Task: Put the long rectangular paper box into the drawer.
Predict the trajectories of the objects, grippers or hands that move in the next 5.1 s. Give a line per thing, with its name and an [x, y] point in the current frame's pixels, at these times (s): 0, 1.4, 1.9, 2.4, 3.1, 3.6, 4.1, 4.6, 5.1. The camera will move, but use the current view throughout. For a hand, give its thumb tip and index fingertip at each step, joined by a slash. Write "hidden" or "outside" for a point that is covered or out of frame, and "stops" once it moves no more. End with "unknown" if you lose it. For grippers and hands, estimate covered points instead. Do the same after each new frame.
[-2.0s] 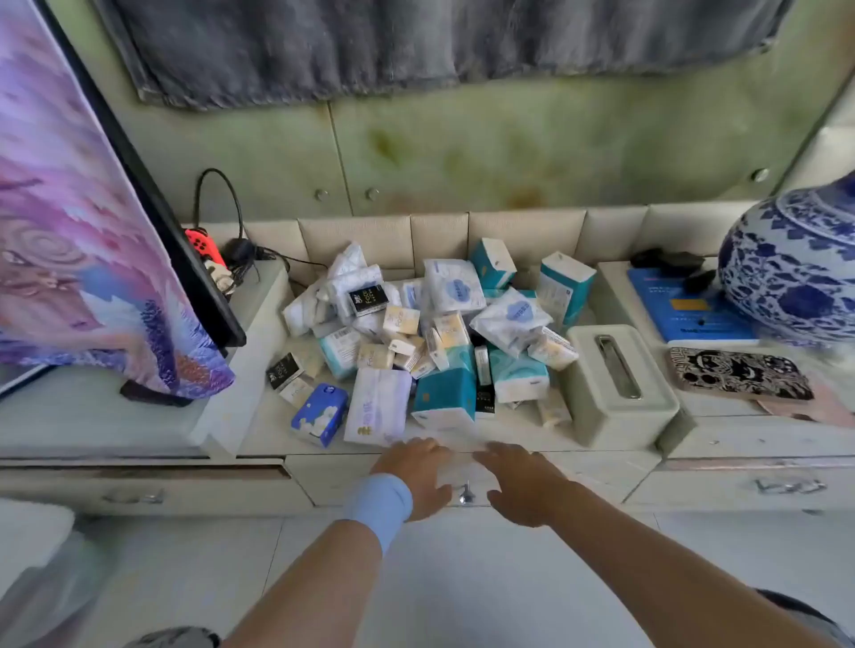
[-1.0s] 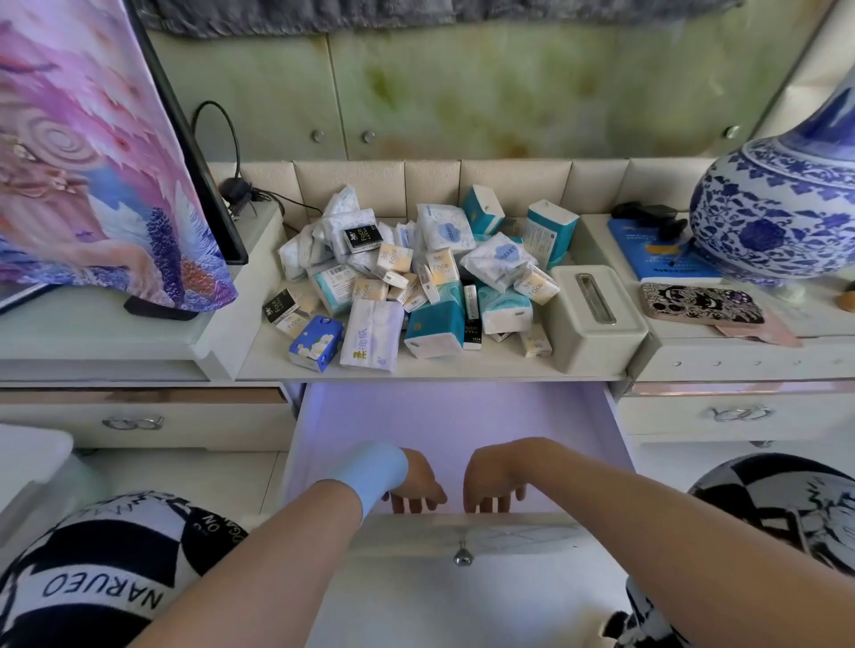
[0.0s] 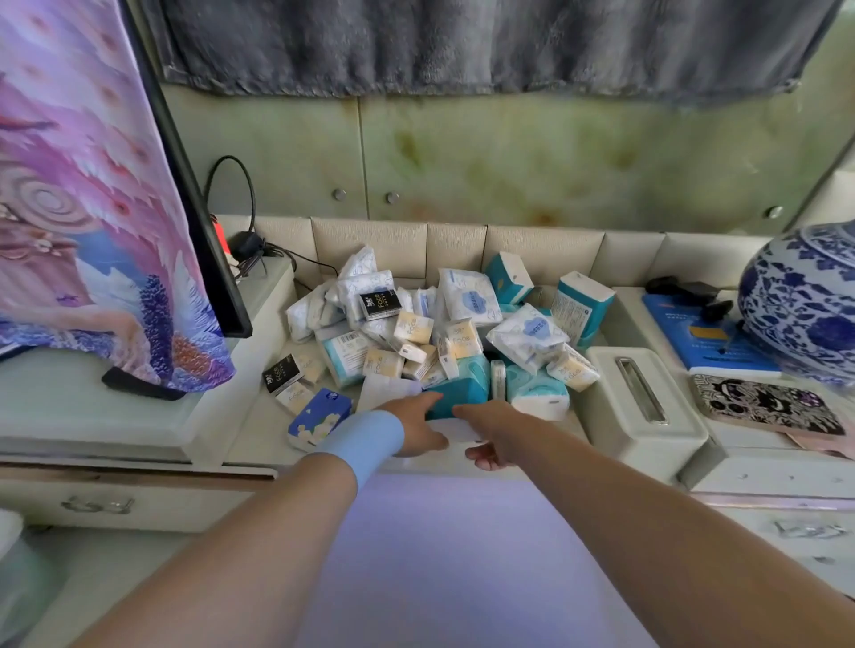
long teal tissue box: [457, 395] [431, 429] [379, 545] [338, 548] [330, 529] [317, 550] [325, 526] stops
long teal tissue box: [537, 391] [531, 377] [449, 475] [396, 601] [388, 536] [351, 538] [354, 518] stops
long teal tissue box: [347, 357] [347, 357] [347, 357] [347, 357] [347, 357] [347, 357] [347, 357] [350, 357] [326, 310]
white soft packs with blue logo: [470, 297] [470, 297] [470, 297] [470, 297] [470, 297] [470, 297] [470, 297] [444, 297] [438, 322]
left hand: [447, 439]/[440, 391] [439, 425]/[433, 403] [378, 566]/[365, 492] [344, 578]/[335, 497] [333, 573]/[323, 496] [332, 515]/[336, 499] [341, 355]/[327, 326] [355, 355]/[331, 336] [325, 311]/[314, 289]
right hand: [452, 409]/[465, 425] [543, 409]/[526, 386] [463, 477]/[478, 439] [431, 577]/[427, 545] [378, 544]/[402, 525] [386, 499]/[377, 492] [412, 358]/[398, 327] [438, 342]/[421, 308] [434, 370]/[410, 333]

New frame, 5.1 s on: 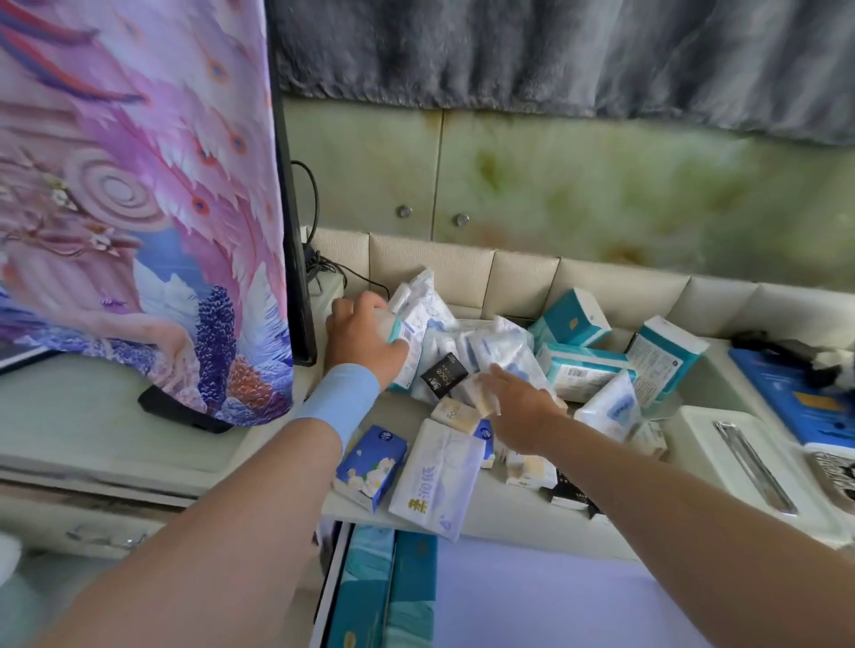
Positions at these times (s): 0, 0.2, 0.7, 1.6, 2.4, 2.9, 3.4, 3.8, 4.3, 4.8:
long teal tissue box: [401, 341] [422, 325] [522, 343] [491, 375] [467, 599] [447, 607] [446, 597] [437, 588] stops
long teal tissue box: [585, 373] [585, 373] [586, 371] [589, 386] outside [503, 616] [506, 615] [503, 596] stops
long teal tissue box: [663, 361] [663, 361] [663, 361] [663, 361] [663, 361] [663, 361] [663, 361] [663, 361] [656, 362] [581, 322]
white soft packs with blue logo: [508, 361] [507, 364] [526, 398] stops
left hand: [395, 340]/[384, 314] [417, 316]/[397, 288] [515, 346]/[496, 324] [500, 394]/[471, 345] [488, 642]/[472, 578] outside/[480, 601] outside/[479, 591] [617, 469]/[597, 448] [607, 367]/[594, 348] [611, 314]/[560, 269]
right hand: [506, 416]/[477, 370] [511, 402]/[492, 362] [574, 380]/[561, 340] [600, 365]/[628, 316] [538, 613]/[562, 606] outside/[529, 587] [542, 640]/[528, 597] [649, 456]/[624, 449] [659, 373]/[676, 332] [607, 297]/[611, 272]

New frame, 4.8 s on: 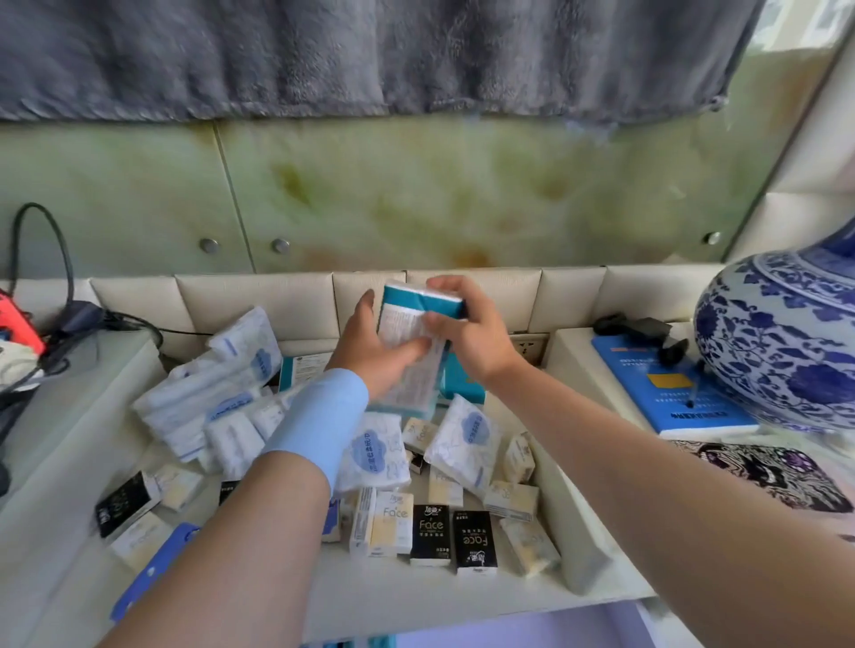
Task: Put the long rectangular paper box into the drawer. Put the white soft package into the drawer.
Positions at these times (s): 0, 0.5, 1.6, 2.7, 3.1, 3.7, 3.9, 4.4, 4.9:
long teal tissue box: [414, 347] [340, 396] [383, 440] outside outside outside stops
long teal tissue box: [461, 379] [438, 375] [449, 408] outside outside stops
left hand: [432, 338]/[382, 291] [335, 377]/[309, 344] [378, 423]/[323, 361] outside outside outside [363, 571]/[365, 542] [306, 422]/[296, 379] [312, 420]/[309, 408]
right hand: [428, 318]/[430, 288] [437, 402]/[453, 350] [431, 408]/[434, 427] outside outside outside [411, 575]/[384, 570] [332, 415]/[326, 370] [348, 387]/[369, 367]

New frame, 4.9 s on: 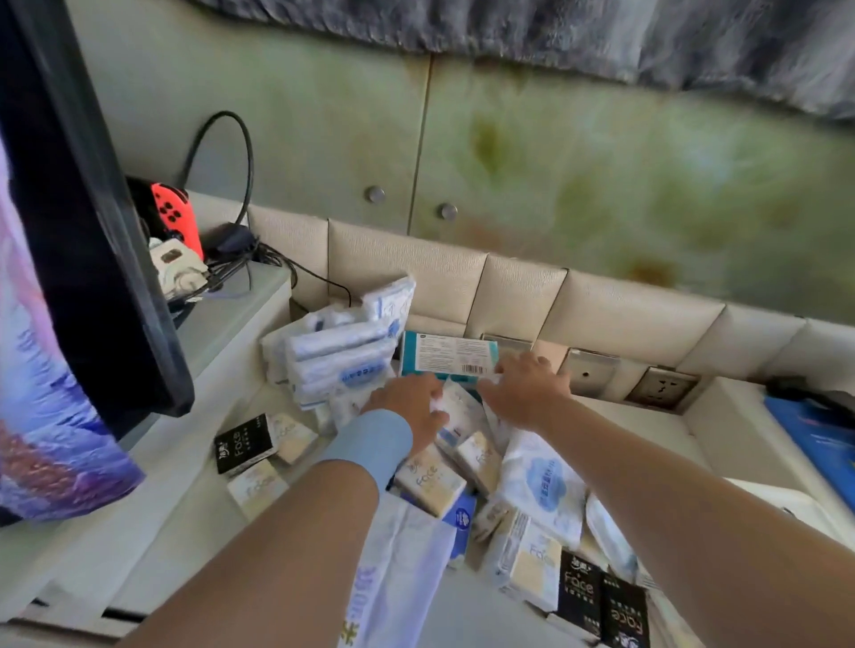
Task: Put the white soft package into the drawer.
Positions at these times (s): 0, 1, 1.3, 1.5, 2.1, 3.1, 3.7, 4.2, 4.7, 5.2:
long teal tissue box: [449, 357] [459, 322] [488, 404] [520, 557] outside outside outside outside outside outside
large lavender-white soft tissue pack: [394, 575] [394, 575] [394, 575] [394, 575] [401, 564] outside outside outside outside outside
left hand: [443, 407]/[436, 393] [440, 308]/[423, 273] [455, 374]/[426, 335] [482, 482]/[445, 421] outside/[369, 568] outside outside outside outside outside
right hand: [482, 381]/[500, 364] [483, 355]/[495, 303] [497, 456]/[521, 400] [536, 600]/[551, 537] outside outside outside outside outside outside

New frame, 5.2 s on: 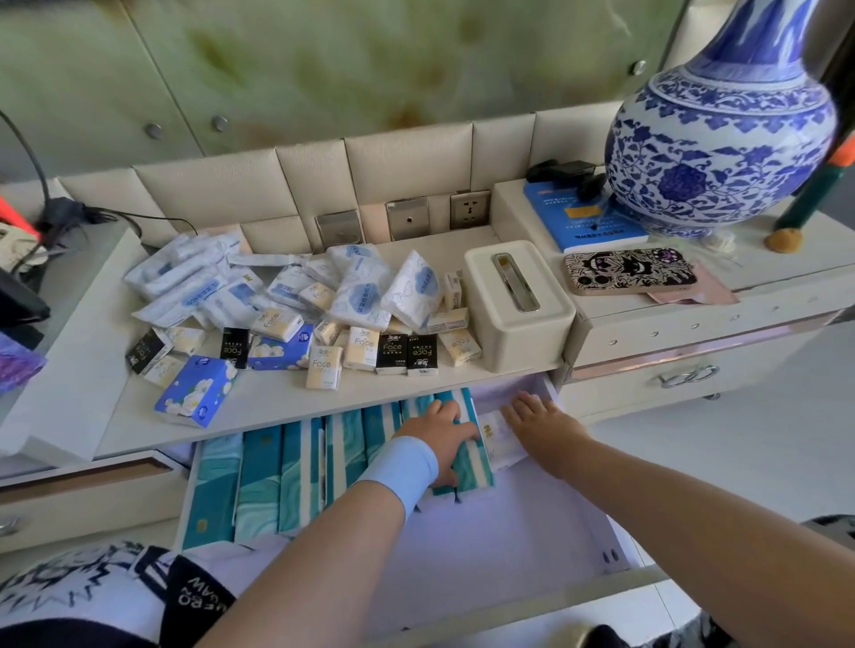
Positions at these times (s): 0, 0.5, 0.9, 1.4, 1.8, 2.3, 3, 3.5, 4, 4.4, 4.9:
large lavender-white soft tissue pack: [508, 436] [504, 423] [509, 412] [502, 421] stops
white soft packs with blue logo: [362, 294] [362, 294] [362, 294] [362, 294] [362, 294] [360, 290] [307, 268] [212, 344] [203, 525] [233, 591] [214, 612]
left hand: [455, 474]/[476, 432] [456, 468]/[475, 429] [453, 463]/[473, 429] [446, 429]/[453, 402] [295, 338]/[302, 319] [348, 299]/[336, 282] [300, 293]/[294, 285] [205, 352]/[203, 348] [161, 551]/[159, 528] [167, 608]/[180, 560] [189, 613]/[202, 549]
right hand: [542, 448]/[519, 407] [523, 428]/[515, 415] [516, 445]/[505, 430] [472, 395]/[470, 391] [389, 311]/[380, 279] [386, 314]/[385, 270] [330, 279]/[303, 265] [237, 328]/[238, 305] [178, 549]/[207, 515] [231, 602]/[251, 585] [226, 585]/[242, 581]

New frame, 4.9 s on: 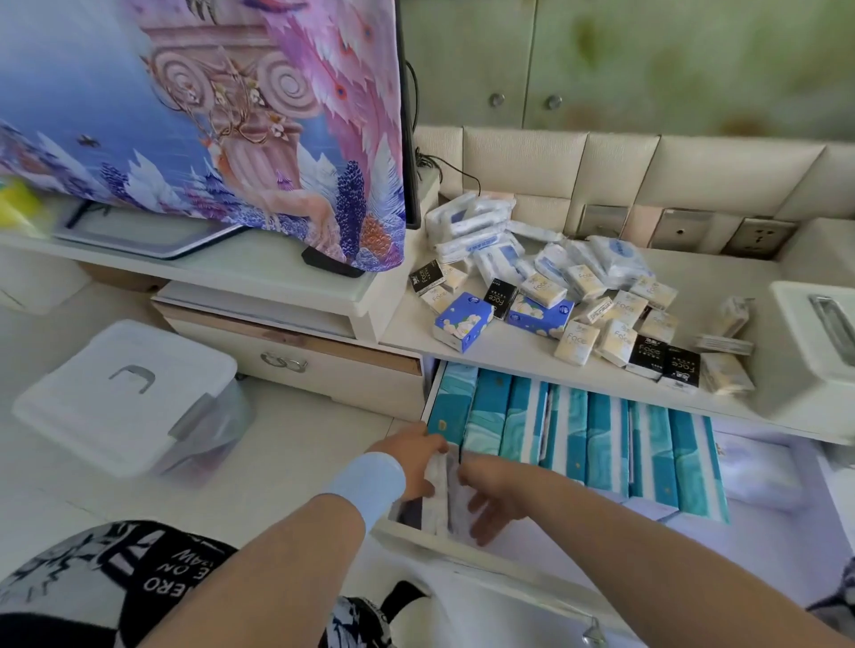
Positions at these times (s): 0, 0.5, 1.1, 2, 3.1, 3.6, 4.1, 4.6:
white soft packs with blue logo: [441, 497] [420, 497] [419, 488] [419, 488] [419, 488] [419, 488] [419, 488] hidden
white soft packs with blue logo: [470, 242] [470, 242] [470, 242] [473, 238] [505, 215] [524, 350] [503, 414] [491, 440]
white soft pack with blue logo: [478, 219] [478, 219] [478, 219] [489, 211] [557, 210] [595, 367] [571, 443] [551, 496]
left hand: [432, 487]/[444, 445] [425, 492]/[440, 455] [473, 316]/[480, 301] [458, 255]/[465, 228] [497, 225]/[480, 218] [523, 348]/[496, 339] [484, 392]/[476, 398] [468, 483]/[488, 413]
right hand: [459, 482]/[460, 486] [433, 500]/[426, 498] [533, 318]/[523, 329] [483, 243]/[482, 233] [582, 212]/[574, 200] [612, 369]/[606, 354] [591, 438]/[584, 421] [544, 482]/[553, 478]

